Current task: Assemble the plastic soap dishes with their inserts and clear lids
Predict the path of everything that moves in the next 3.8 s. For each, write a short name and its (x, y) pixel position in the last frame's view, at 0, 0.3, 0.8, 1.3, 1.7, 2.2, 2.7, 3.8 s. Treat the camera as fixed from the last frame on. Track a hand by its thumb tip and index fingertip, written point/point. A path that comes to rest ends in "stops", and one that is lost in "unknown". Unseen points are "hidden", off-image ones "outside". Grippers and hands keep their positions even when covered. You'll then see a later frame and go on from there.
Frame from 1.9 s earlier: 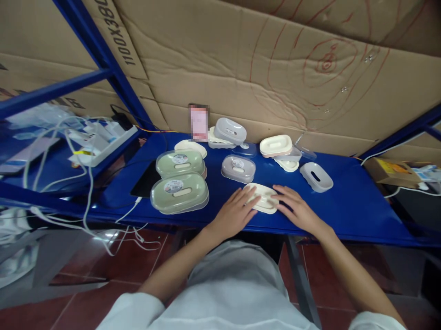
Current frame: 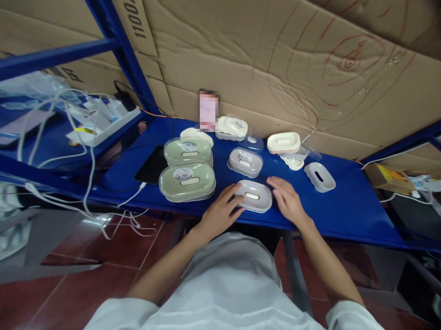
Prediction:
grey soap dish with clear lid: (245, 162) (245, 162) (245, 162) (245, 162) (245, 162) (245, 162) (245, 162) (258, 163)
grey slotted soap tray: (253, 195) (253, 195) (253, 196) (255, 200) (253, 200) (253, 201) (253, 200) (270, 185)
clear lid with sticker: (254, 143) (255, 143) (276, 172) (258, 195) (255, 197) (254, 198) (254, 197) (265, 181)
green and grey soap dish stack: (187, 182) (187, 182) (187, 182) (187, 182) (187, 182) (187, 182) (187, 182) (228, 170)
left hand: (243, 208)/(246, 199) (242, 208)/(245, 200) (242, 209)/(244, 200) (245, 211)/(243, 183) (244, 212)/(246, 188) (244, 213)/(246, 191) (242, 213)/(244, 193) (222, 186)/(227, 167)
right hand: (270, 195)/(264, 180) (265, 156)/(258, 146) (277, 183)/(281, 176) (267, 216)/(264, 199) (261, 218)/(260, 203) (261, 220)/(254, 206) (257, 216)/(252, 200) (262, 172)/(259, 160)

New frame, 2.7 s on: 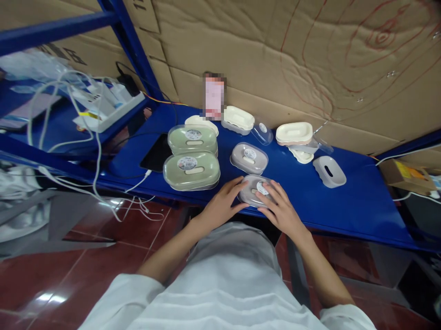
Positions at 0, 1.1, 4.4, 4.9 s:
grey soap dish with clear lid: (249, 159) (265, 154) (295, 161) (295, 161)
grey slotted soap tray: (258, 192) (275, 178) stops
clear lid with sticker: (259, 190) (277, 174) stops
green and grey soap dish stack: (192, 171) (233, 161) (268, 144) (268, 144)
cream soap dish insert: (201, 124) (201, 124) (227, 178) (241, 181)
cream soap dish insert: (238, 118) (238, 118) (323, 183) (319, 192)
grey slotted soap tray: hidden hidden (311, 183) (314, 200)
left hand: (246, 205)/(249, 185) (226, 177)/(232, 157) (217, 194)/(233, 187) (239, 183)/(249, 173)
right hand: (261, 208)/(256, 192) (268, 164)/(266, 152) (309, 198)/(331, 175) unknown

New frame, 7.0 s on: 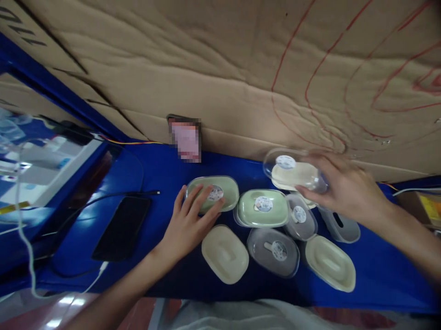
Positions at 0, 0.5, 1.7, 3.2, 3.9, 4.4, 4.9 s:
grey slotted soap tray: (274, 252) (274, 252) (258, 222) (255, 206) stops
clear lid with sticker: (276, 250) (276, 250) (260, 219) (257, 203) stops
green and pink soap dish stack: (212, 193) (233, 165) stops
cream soap dish insert: (225, 254) (225, 254) (226, 255) (203, 233) stops
cream soap dish insert: (331, 263) (331, 263) (331, 263) (297, 259) (247, 276) hidden hidden
grey slotted soap tray: outside outside outside outside (276, 253) (254, 266) (259, 264)
clear lid with sticker: (278, 190) (340, 217) (336, 210) stops
left hand: (216, 213)/(223, 201) (244, 193)/(254, 176) (217, 266)/(237, 252) (211, 254)/(212, 236) (221, 296)/(229, 292) (228, 282)/(246, 281) (242, 279)/(254, 270)

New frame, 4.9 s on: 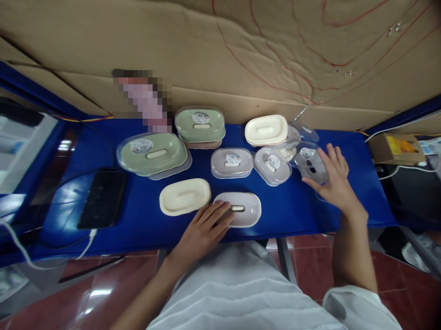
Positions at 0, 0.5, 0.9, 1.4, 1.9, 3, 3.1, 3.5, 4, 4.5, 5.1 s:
grey soap dish with clear lid: (272, 166) (272, 166) (272, 166) (272, 166) (272, 166) (272, 166) (271, 162) (283, 169) (201, 113) stops
cream soap dish insert: (185, 196) (185, 196) (185, 196) (185, 196) (185, 196) (185, 196) (184, 196) (186, 195) (190, 195) (190, 193) (220, 230)
grey slotted soap tray: (238, 209) (242, 203) (242, 203) (244, 205) (239, 206) (245, 207) (245, 206) (245, 206) (245, 206) (244, 206) (249, 197)
clear lid with sticker: (308, 157) (276, 179) (250, 196) (273, 197) (272, 194) (244, 204) (244, 205) (244, 205) (244, 205) (244, 205) (249, 194)
left hand: (225, 225)/(234, 216) (235, 219)/(229, 190) (241, 220)/(234, 190) (237, 222)/(238, 205) (227, 225)/(232, 213) (225, 227)/(225, 203) (208, 219)/(207, 200) (195, 209)/(199, 198) (198, 210)/(203, 200) (191, 210)/(194, 200) (213, 242)/(220, 236)

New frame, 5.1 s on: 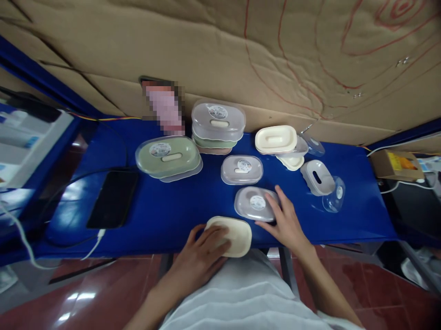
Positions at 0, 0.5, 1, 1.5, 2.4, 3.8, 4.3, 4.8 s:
grey slotted soap tray: (242, 171) (229, 166) (226, 166) (226, 166) (226, 166) hidden hidden hidden
clear lid with sticker: (243, 167) (230, 163) (227, 162) (227, 162) (227, 162) hidden hidden hidden
cream soap dish insert: (229, 237) (251, 240) (256, 226) (264, 228) hidden hidden hidden hidden
grey slotted soap tray: (257, 204) (229, 196) (224, 195) (224, 195) (224, 195) (162, 203) stops
clear lid with sticker: (257, 202) (227, 193) (222, 193) (222, 193) (222, 193) (159, 200) stops
grey slotted soap tray: (318, 177) (318, 177) (317, 178) (273, 214) (273, 220) (228, 164) stops
clear lid with sticker: (334, 194) (334, 194) (334, 194) (334, 194) hidden (227, 160) stops
cream soap dish insert: (276, 138) (276, 138) (276, 138) (276, 138) (276, 138) (276, 138) (276, 179) (247, 206)
left hand: (222, 248)/(229, 243) (248, 259)/(252, 250) (251, 242)/(258, 232) (259, 233)/(266, 216) (259, 233)/(264, 213) (180, 219)/(181, 207) (252, 224)/(261, 215) (237, 225)/(244, 215)
right hand: (263, 221)/(270, 195) (235, 215)/(236, 179) (304, 186)/(311, 176) (275, 236)/(268, 225) unknown

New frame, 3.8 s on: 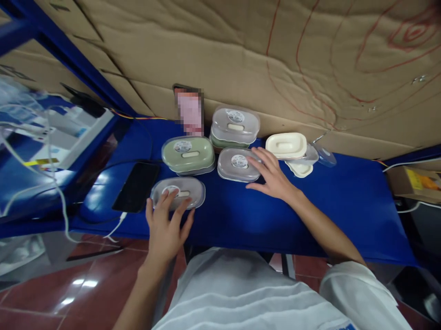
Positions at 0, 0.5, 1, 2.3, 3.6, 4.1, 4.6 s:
cream soap dish insert: (286, 145) (285, 184) (253, 207) hidden hidden hidden hidden
pink slotted soap tray: hidden (289, 149) (288, 149) (253, 205) (246, 214) (172, 194) (173, 193)
clear lid with sticker: hidden hidden hidden (294, 152) (247, 211) (169, 192) (169, 192)
cream soap dish insert: (300, 169) (300, 169) (300, 169) (300, 169) (300, 169) (299, 170) (288, 177)
left hand: (192, 211)/(194, 199) (258, 224)/(268, 216) (243, 224)/(251, 216) (241, 220)/(244, 207) (229, 228)/(231, 206) (167, 212)/(147, 184) (234, 240)/(251, 230)
right hand: (248, 182)/(244, 159) (290, 195)/(284, 186) (294, 166)/(291, 156) (285, 185)/(283, 170) (264, 233)/(266, 213) (297, 189)/(302, 171) (295, 193)/(289, 185)

